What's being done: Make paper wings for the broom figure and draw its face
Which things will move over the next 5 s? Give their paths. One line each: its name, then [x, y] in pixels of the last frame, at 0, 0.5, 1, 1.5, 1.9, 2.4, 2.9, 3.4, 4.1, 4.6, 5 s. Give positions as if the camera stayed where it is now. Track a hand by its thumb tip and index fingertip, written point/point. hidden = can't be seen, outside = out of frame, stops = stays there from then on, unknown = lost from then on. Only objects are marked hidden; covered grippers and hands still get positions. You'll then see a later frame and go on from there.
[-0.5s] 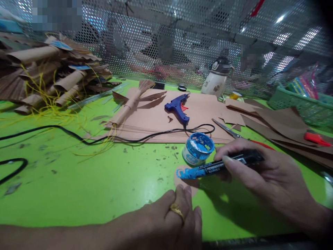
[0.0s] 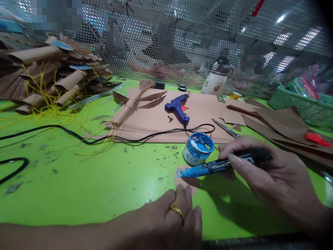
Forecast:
black permanent marker with blue paint-covered tip: [227, 164] [228, 163] [227, 161] [219, 164] [219, 165] [221, 165] [224, 162] [224, 165] [225, 161] [226, 164] [222, 163]
left hand: [184, 241]/[199, 216] [182, 241]/[199, 218] [182, 237]/[195, 215] [186, 234]/[198, 217] [183, 228]/[194, 209] [181, 238]/[197, 216] [184, 242]/[197, 217] [180, 233]/[194, 213] [180, 234]/[195, 214] [181, 233]/[196, 212] [182, 237]/[195, 215]
right hand: [228, 157]/[225, 159] [229, 157]/[226, 158] [229, 156]/[226, 158] [221, 160]/[216, 160] [221, 163]/[216, 161] [223, 163]/[217, 161] [226, 159]/[223, 161] [225, 160]/[222, 161] [226, 158]/[224, 160] [230, 159]/[229, 163] [224, 161]/[220, 160]

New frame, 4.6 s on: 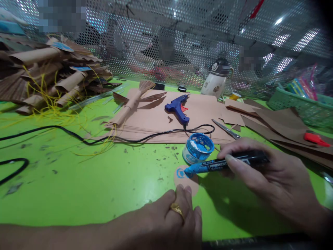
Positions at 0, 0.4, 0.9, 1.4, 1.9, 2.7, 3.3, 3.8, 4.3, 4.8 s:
black permanent marker with blue paint-covered tip: [226, 164] [222, 163] [224, 163] [224, 162] [223, 163] [223, 163] [221, 163] [219, 165] [227, 162] [225, 164]
left hand: [181, 233]/[196, 213] [183, 237]/[195, 216] [183, 237]/[196, 217] [184, 231]/[197, 215] [185, 233]/[200, 217] [181, 233]/[195, 217] [183, 234]/[194, 217] [183, 230]/[195, 212] [183, 230]/[195, 214] [184, 226]/[193, 213]
right hand: [230, 160]/[229, 163] [224, 161]/[220, 160] [224, 159]/[221, 158] [225, 158]/[222, 158] [224, 159]/[223, 159] [224, 159]/[223, 160] [223, 159]/[221, 160] [221, 162]/[218, 163] [227, 156]/[225, 157] [226, 160]/[226, 163]

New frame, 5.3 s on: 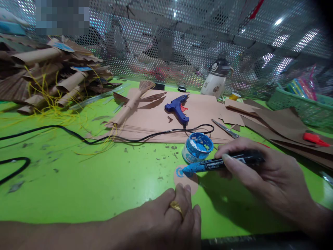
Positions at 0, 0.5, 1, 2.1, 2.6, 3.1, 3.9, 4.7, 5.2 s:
black permanent marker with blue paint-covered tip: [223, 163] [224, 163] [229, 163] [259, 133] [252, 146] [245, 161] [223, 160] [222, 160] [225, 162]
left hand: [181, 222]/[191, 210] [183, 229]/[195, 213] [185, 236]/[198, 213] [180, 233]/[195, 212] [183, 235]/[195, 215] [183, 231]/[193, 210] [184, 226]/[194, 210] [183, 229]/[190, 214] [185, 229]/[194, 213]
right hand: [225, 159]/[224, 163] [226, 158]/[225, 160] [229, 157]/[230, 160] [271, 121]/[263, 124] unknown

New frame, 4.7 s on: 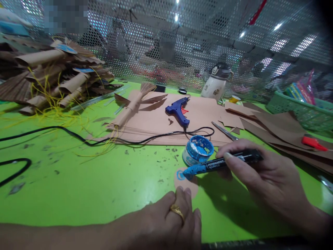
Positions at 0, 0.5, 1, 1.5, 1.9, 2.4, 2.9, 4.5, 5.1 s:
black permanent marker with blue paint-covered tip: [223, 164] [225, 165] [220, 166] [220, 167] [220, 167] [226, 167] [227, 168] [223, 173] [224, 173]
right hand: [226, 159]/[223, 160] [226, 158]/[225, 161] [223, 163]/[221, 163] [222, 164]/[219, 163] [222, 164]/[219, 163] [229, 164]/[226, 164] [229, 164]/[227, 164] [225, 171]/[219, 170] [225, 170]/[221, 170]

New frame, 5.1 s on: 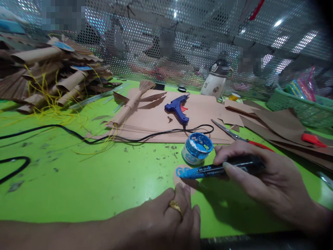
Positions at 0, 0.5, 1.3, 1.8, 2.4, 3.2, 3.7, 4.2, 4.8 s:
black permanent marker with blue paint-covered tip: [222, 169] [222, 170] [225, 169] [225, 169] [224, 170] [250, 135] [237, 136] [261, 154] [220, 163]
left hand: [181, 227]/[192, 212] [184, 228]/[196, 211] [184, 227]/[195, 211] [184, 225]/[194, 210] [183, 219]/[191, 208] [180, 237]/[197, 214] [181, 234]/[198, 214] [182, 231]/[195, 213] [185, 223]/[192, 210]
right hand: [224, 166]/[219, 166] [223, 167]/[217, 165] [228, 164]/[222, 165] [227, 166]/[221, 165] [225, 167]/[221, 165] [259, 124]/[255, 128] [241, 127]/[237, 128] [273, 139]/[259, 141] [223, 161]/[220, 161]

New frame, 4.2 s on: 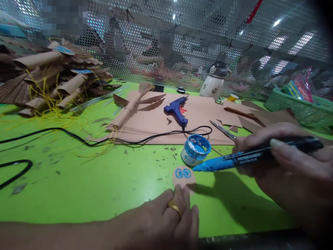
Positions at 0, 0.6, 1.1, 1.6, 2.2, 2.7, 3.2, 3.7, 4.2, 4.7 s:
black permanent marker with blue paint-covered tip: [255, 156] [217, 165] [216, 167] [219, 166] [218, 167] [223, 165] [223, 164] stops
left hand: [181, 231]/[193, 213] [184, 223]/[191, 211] [182, 225]/[190, 212] [182, 224]/[192, 209] [181, 228]/[193, 213] [182, 228]/[192, 210] [183, 235]/[195, 212] stops
right hand: [266, 142]/[254, 144] [220, 162]/[217, 163] [220, 163]/[216, 164] [221, 161]/[219, 163] [223, 162]/[219, 164] [224, 159]/[220, 161] unknown

